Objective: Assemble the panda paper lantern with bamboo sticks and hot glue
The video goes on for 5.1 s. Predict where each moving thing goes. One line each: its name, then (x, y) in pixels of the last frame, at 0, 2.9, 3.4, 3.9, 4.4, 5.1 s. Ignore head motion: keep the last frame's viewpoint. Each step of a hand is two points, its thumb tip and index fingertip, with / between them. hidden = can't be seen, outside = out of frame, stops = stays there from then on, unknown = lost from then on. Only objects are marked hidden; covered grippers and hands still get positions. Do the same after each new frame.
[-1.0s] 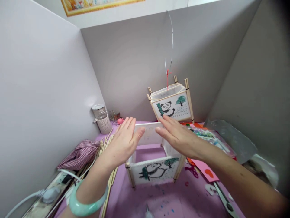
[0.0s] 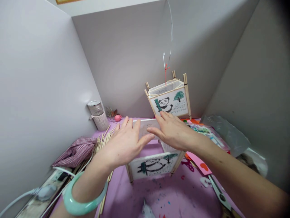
open-top panda paper lantern with bamboo corner sticks: (152, 153) (156, 147) (156, 148) (156, 149) (152, 148) (144, 147)
left hand: (153, 136)/(142, 124) (125, 150)/(129, 146) (126, 184)/(129, 170) (129, 183)/(133, 175) (129, 183)/(132, 186) (128, 175)/(127, 170)
right hand: (147, 127)/(154, 120) (177, 149)/(174, 149) (178, 168)/(173, 160) (175, 174)/(171, 166) (173, 176)/(171, 173) (166, 182)/(167, 174)

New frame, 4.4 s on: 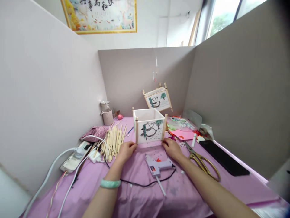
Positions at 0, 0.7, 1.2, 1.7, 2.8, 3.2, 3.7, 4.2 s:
left hand: (136, 145)/(137, 149) (135, 142)/(133, 143) (135, 143)/(134, 144) (136, 143)/(137, 145) stops

